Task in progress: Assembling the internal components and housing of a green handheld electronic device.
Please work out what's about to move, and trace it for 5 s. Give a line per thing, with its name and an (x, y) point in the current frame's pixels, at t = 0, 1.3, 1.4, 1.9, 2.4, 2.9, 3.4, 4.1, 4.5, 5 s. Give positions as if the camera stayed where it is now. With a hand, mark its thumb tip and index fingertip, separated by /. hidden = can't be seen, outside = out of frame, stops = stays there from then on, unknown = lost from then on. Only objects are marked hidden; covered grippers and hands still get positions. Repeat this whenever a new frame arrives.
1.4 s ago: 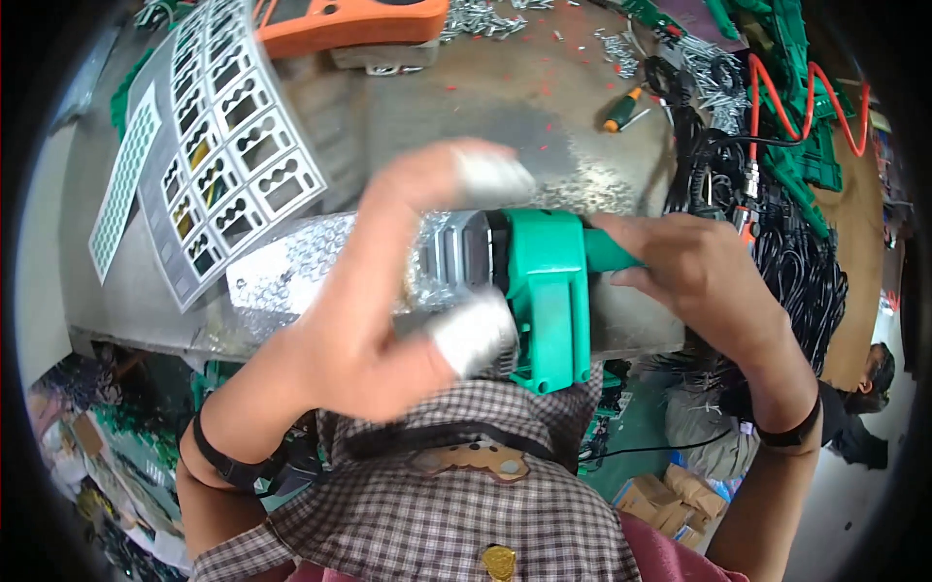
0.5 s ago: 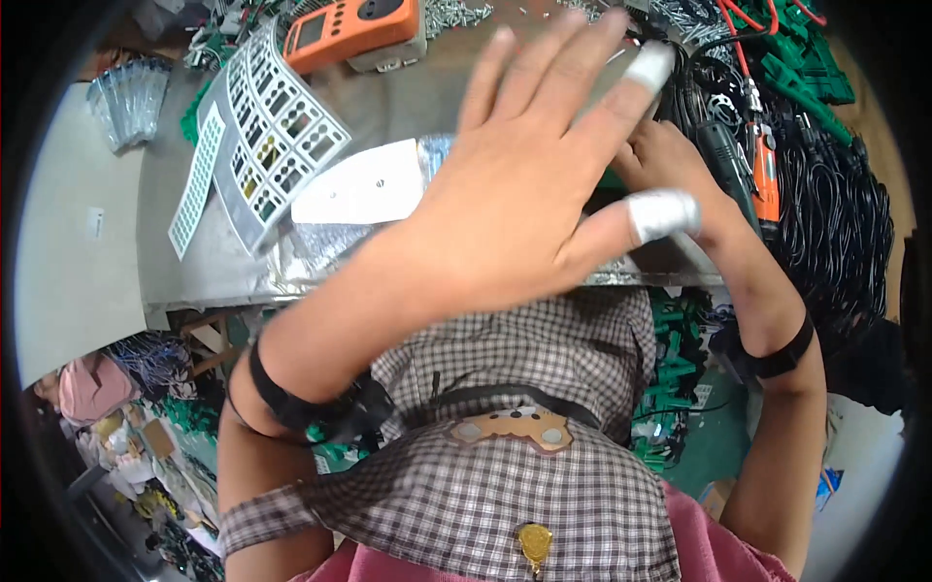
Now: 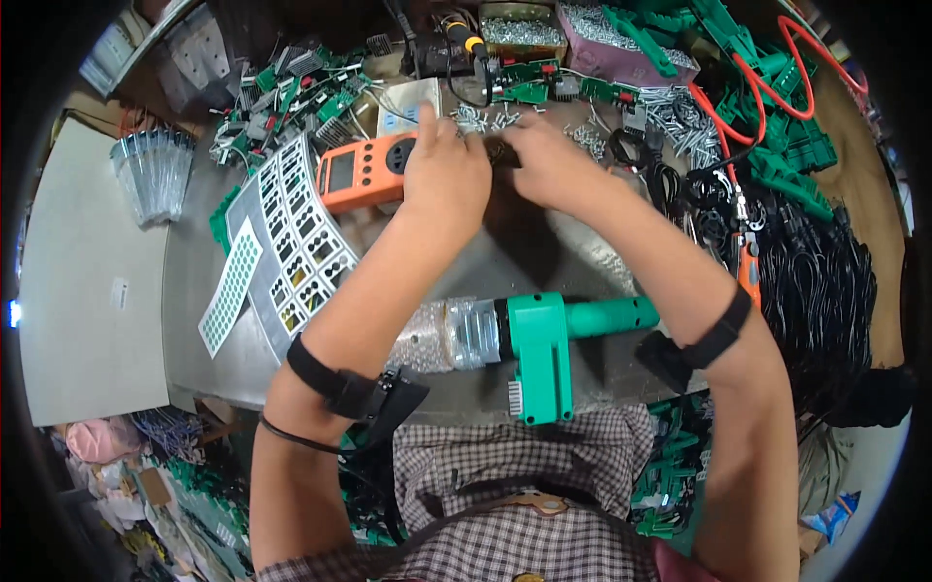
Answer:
left hand: (457, 165)/(469, 139) (429, 252)/(449, 230) (426, 249)/(448, 223) (437, 242)/(460, 216) (520, 406)/(540, 382) (509, 438)/(532, 420) (472, 258)/(501, 235) (562, 275)/(599, 248) (607, 302)/(636, 279) (560, 341)/(600, 266)
right hand: (511, 156)/(501, 148) (503, 244)/(503, 227) (498, 230)/(496, 217) (510, 215)/(503, 201) (577, 419)/(578, 410) (584, 396)/(577, 374) (530, 209)/(532, 196) (650, 260)/(648, 239) (651, 337)/(641, 330) (683, 142)/(681, 137)

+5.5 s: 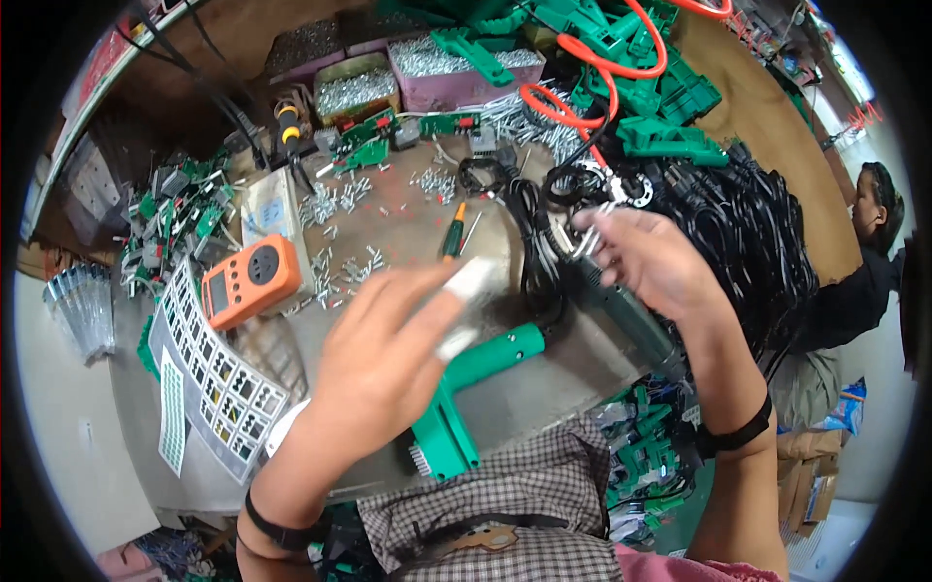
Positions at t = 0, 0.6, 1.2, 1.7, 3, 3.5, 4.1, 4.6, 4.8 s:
green pipe welder with bubble-wrapped plate: (437, 399) (437, 399) (437, 399) (437, 399) (434, 371) (431, 382) (427, 375) (437, 369) (435, 369)
dark green electric screwdriver: (631, 317) (631, 317) (631, 317) (617, 291) (619, 263) (682, 408) (471, 532) (583, 485) (575, 495)
long silver screw: (585, 240) (475, 391) hidden hidden hidden hidden hidden hidden hidden
long silver screw: (562, 236) (450, 293) hidden hidden hidden hidden hidden hidden hidden
left hand: (440, 340)/(466, 276) (448, 323)/(454, 271) (481, 387)/(465, 354) (479, 399)/(494, 353) (535, 351)/(522, 283) (543, 364)/(529, 276) (477, 428)/(518, 379) (486, 428)/(510, 364) (489, 440)/(508, 376)
right hand: (602, 214)/(581, 232) (497, 408)/(487, 386) (471, 420)/(466, 388) (621, 326)/(644, 263) (655, 233)/(640, 231) (812, 433)/(758, 375) (490, 540)/(447, 473) (576, 552)/(576, 488) (577, 506)/(581, 448)

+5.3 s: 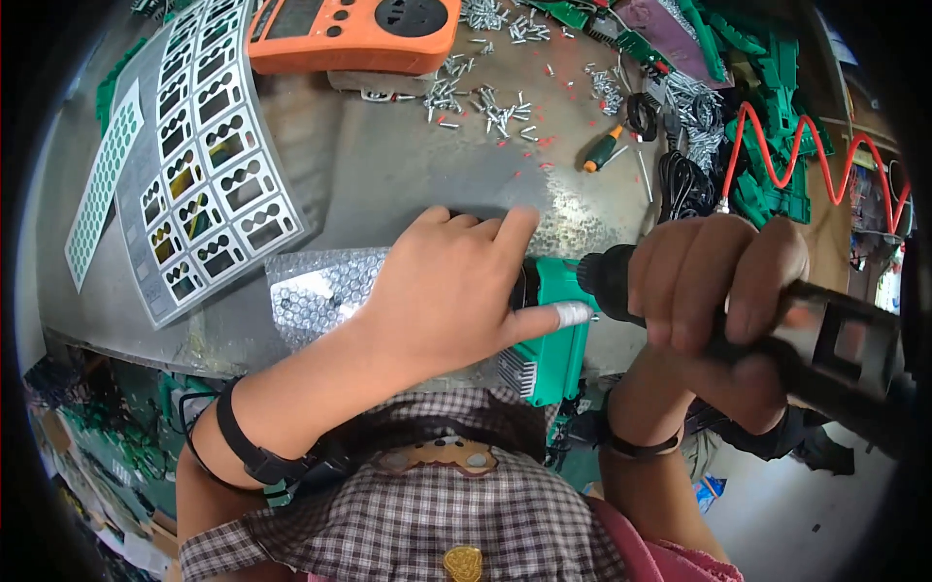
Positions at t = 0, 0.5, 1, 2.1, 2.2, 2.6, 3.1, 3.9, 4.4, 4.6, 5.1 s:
green pipe welder with bubble-wrapped plate: (521, 298) (498, 330) (467, 313) (477, 313) (476, 316) (461, 315) (456, 316) (491, 318) (570, 410) (531, 329) (451, 328)
dark green electric screwdriver: (743, 320) (740, 366) (647, 303) (644, 291) (642, 299) (633, 344) (631, 355) (658, 323) (674, 277) (680, 270) (680, 270)
sheet of gray panel stickers: (207, 167) (207, 167) (207, 167) (207, 167) (207, 167) (207, 167) (207, 167) (207, 167) (207, 167) (207, 167) (215, 134)
left hand: (562, 319)/(527, 222) (529, 327)/(518, 241) (443, 369)/(450, 273) (447, 369)/(464, 275) (449, 379)/(457, 270) (438, 370)/(433, 268) (433, 371)/(431, 276) (434, 365)/(453, 252) (430, 362)/(484, 318) (427, 422)/(431, 422) (122, 180)/(120, 173)
right hand: (757, 367)/(749, 308) (849, 407)/(853, 264) (751, 288)/(734, 270) (749, 277)/(725, 265) (752, 286)/(725, 272) (748, 334)/(727, 324) (748, 352)/(728, 340) (746, 309)/(728, 283) (647, 317)/(684, 234) (585, 303)/(583, 247) (323, 172)/(374, 75)

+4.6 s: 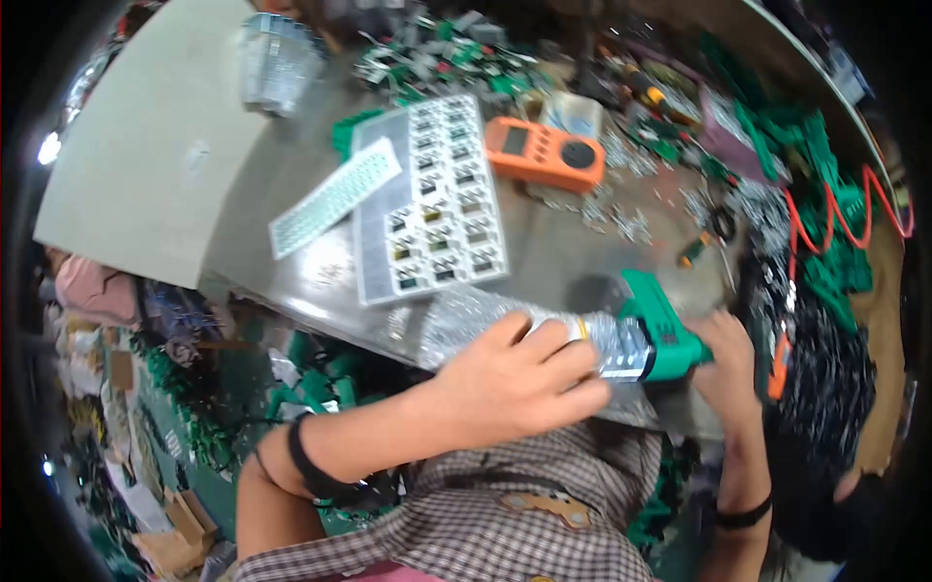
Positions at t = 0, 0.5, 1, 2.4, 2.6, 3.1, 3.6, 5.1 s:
green pipe welder with bubble-wrapped plate: (638, 349) (590, 335) (590, 335) (607, 336) (601, 351) (600, 356) (595, 363) (583, 352)
sheet of gray panel stickers: (427, 201) (443, 201) (461, 188) stops
gray display panel sticker: hidden hidden (489, 167) (657, 353) (629, 360) (633, 357) (630, 358) (628, 345)
left hand: (564, 396)/(571, 384) (363, 201)/(346, 199) (439, 197)/(460, 153) (577, 388)/(589, 314) (579, 401)/(583, 327) (582, 400)/(585, 323) (578, 399)/(585, 322) (565, 390)/(595, 302)
right hand: (681, 372)/(679, 322) (525, 238)/(549, 191) (486, 175)/(500, 131) (679, 334)/(681, 314) (649, 351)/(678, 324) (652, 346)/(688, 327) (648, 351)/(683, 329) (640, 379)/(637, 343)

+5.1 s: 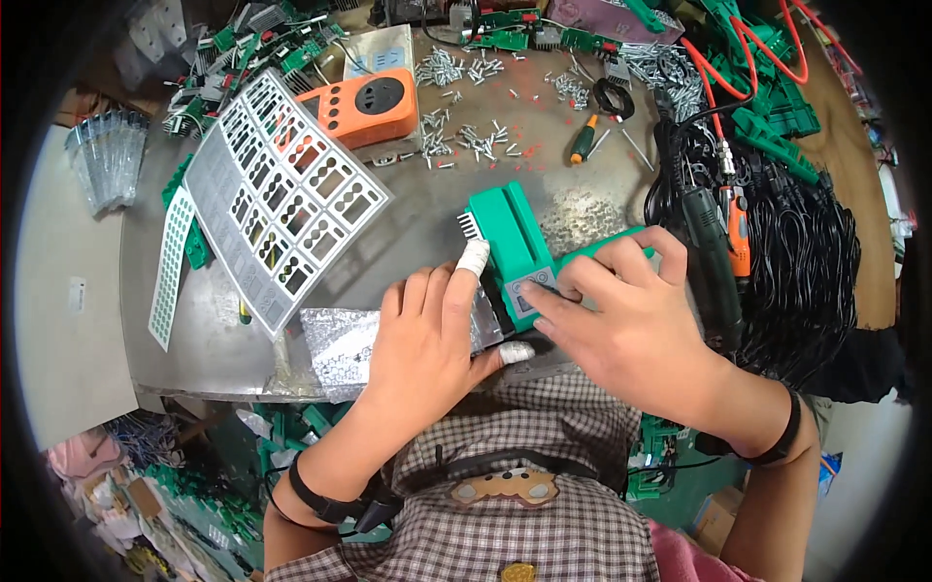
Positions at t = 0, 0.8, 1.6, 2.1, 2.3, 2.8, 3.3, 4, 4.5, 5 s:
green pipe welder with bubble-wrapped plate: (498, 303) (541, 198) (269, 481) (290, 450) hidden hidden hidden hidden hidden hidden
bubble-wrapped heating plate with red wires: hidden hidden hidden hidden hidden (54, 182) (511, 299) (511, 304) (503, 288) (503, 288)
black plastic ring: hidden hidden hidden hidden hidden hidden (719, 157) (609, 308) (618, 287) (618, 287)
left hand: (492, 355)/(473, 255) (668, 271)/(676, 203) (285, 522)/(279, 505) (183, 440)/(185, 438) (112, 221)/(105, 218) (85, 175)/(60, 193) (471, 365)/(480, 261) (557, 352)/(590, 233) (563, 335)/(547, 202) (526, 296)/(507, 185)
right hand: (565, 326)/(543, 288) (684, 181)/(685, 156) (501, 284)/(484, 271) (545, 308)/(528, 296) (557, 310)/(542, 294) (735, 226)/(727, 218) (710, 181)/(713, 167) (586, 345)/(604, 246) (797, 153)/(801, 150) (774, 165)/(784, 146)

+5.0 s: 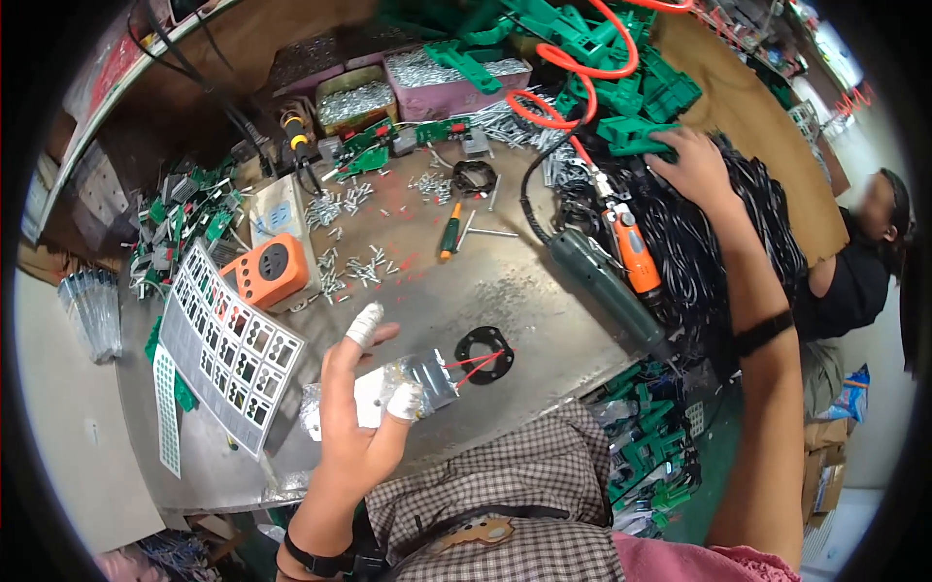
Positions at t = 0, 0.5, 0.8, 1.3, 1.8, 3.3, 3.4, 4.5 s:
green housing half with display window: (641, 137) (452, 335) (269, 345) (302, 349) (424, 324) (530, 316) (537, 329) (600, 281)
green ribbed housing half: (635, 131) (511, 199) (399, 294) stops
long silver bolt: (492, 233) (492, 233) (492, 233) (452, 238) (473, 301) hidden hidden (558, 317)
left hand: (413, 396)/(368, 319) (446, 436)/(423, 331) (351, 380)/(358, 345) (313, 367)/(337, 339) (388, 365)/(420, 340) (454, 245)/(470, 261) (461, 260)/(465, 264) (471, 411)/(482, 375)
right hand: (659, 159)/(664, 133) (541, 271)/(529, 261) (499, 234)/(493, 219) (476, 239)/(472, 233) (476, 301)/(472, 275) (554, 324)/(514, 293) (556, 333)/(522, 316) (657, 291)/(615, 256)

